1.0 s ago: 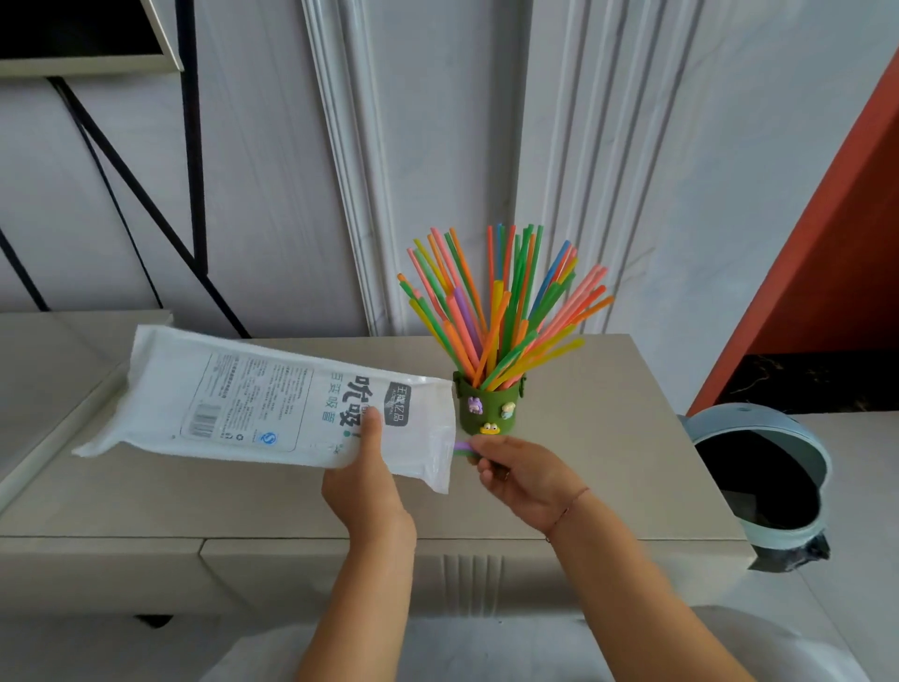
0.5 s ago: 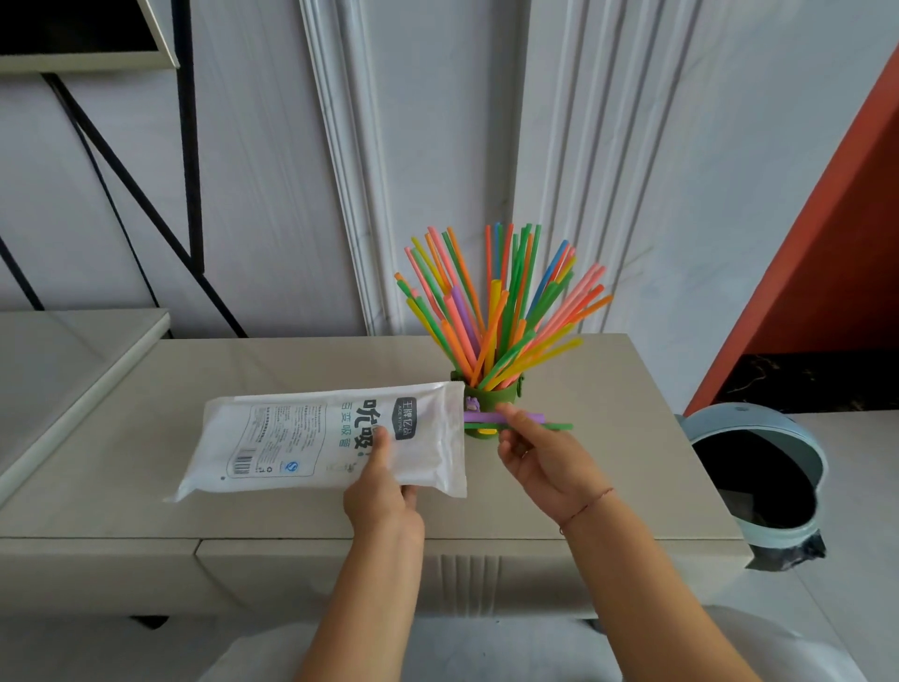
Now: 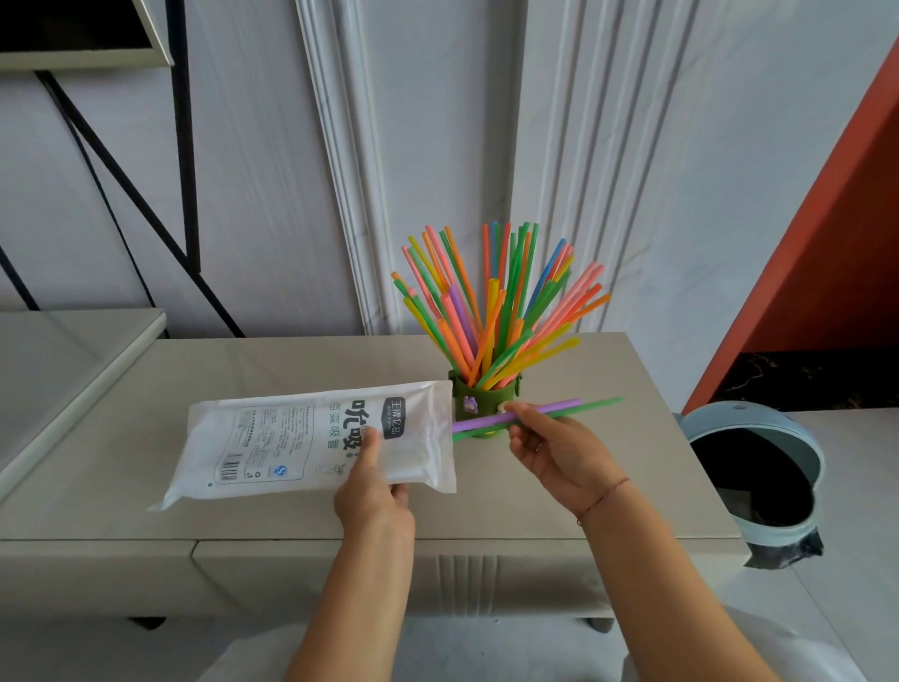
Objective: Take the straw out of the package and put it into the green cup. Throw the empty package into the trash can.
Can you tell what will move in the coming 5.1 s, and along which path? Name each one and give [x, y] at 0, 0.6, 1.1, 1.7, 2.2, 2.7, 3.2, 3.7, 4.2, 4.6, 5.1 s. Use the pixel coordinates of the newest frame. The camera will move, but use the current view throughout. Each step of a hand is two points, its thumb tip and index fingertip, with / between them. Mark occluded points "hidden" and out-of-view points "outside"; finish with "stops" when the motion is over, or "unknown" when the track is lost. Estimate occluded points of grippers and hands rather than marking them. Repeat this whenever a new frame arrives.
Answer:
white plastic straw package: [312, 443] [316, 446] [318, 447] [321, 442] [346, 433] [392, 496] [409, 546] [422, 591] [515, 539] [775, 514] [814, 512]
pair of purple and green straws: [513, 418] [605, 345] [540, 346] [540, 340] [535, 358] stops
left hand: [383, 422]/[369, 432] [375, 421]/[365, 428] [376, 424]/[363, 429] [382, 421]/[369, 423] [397, 423]/[385, 427] [415, 537]/[411, 514] [357, 540]/[374, 537] [353, 532]/[408, 561] [476, 532]/[483, 527] [636, 484]/[639, 490] [728, 423]/[735, 428]
right hand: [515, 405]/[504, 409] [579, 334]/[573, 338] [514, 361]/[513, 377] [519, 367]/[514, 373] [489, 403]/[506, 403] [416, 456]/[406, 472] [445, 497]/[431, 497] [502, 504]/[459, 505] [548, 534]/[528, 519] [810, 521]/[787, 516] [837, 522]/[836, 522]

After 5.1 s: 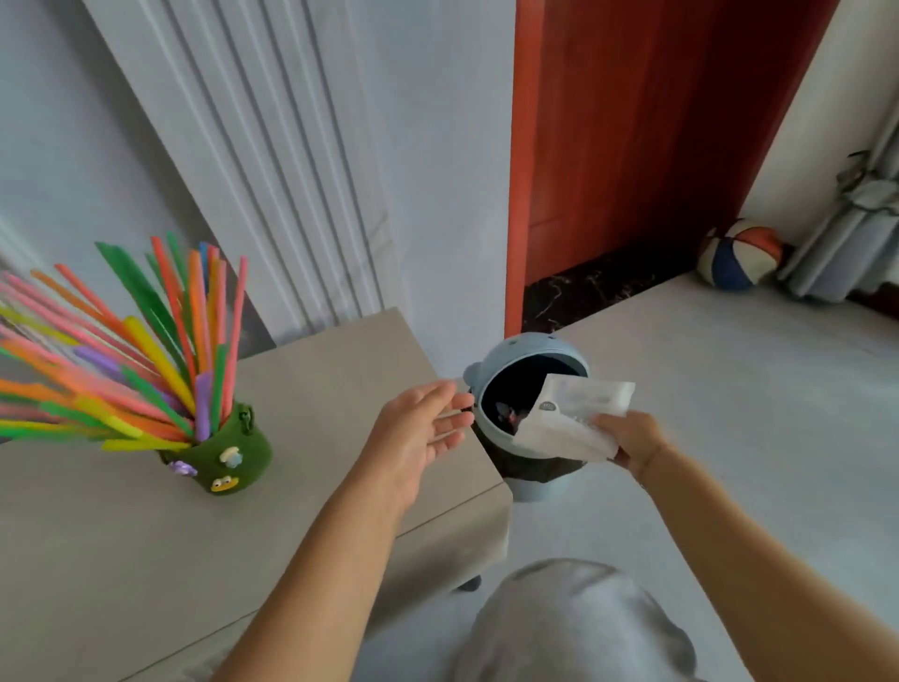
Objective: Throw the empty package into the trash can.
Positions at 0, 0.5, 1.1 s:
white plastic straw package: [576, 416] [536, 399] [529, 403]
left hand: [450, 383]/[461, 384] [464, 357]/[471, 359] [451, 363]/[458, 362]
right hand: [590, 419]/[594, 417] [551, 402]/[549, 406] [539, 386]/[564, 377]

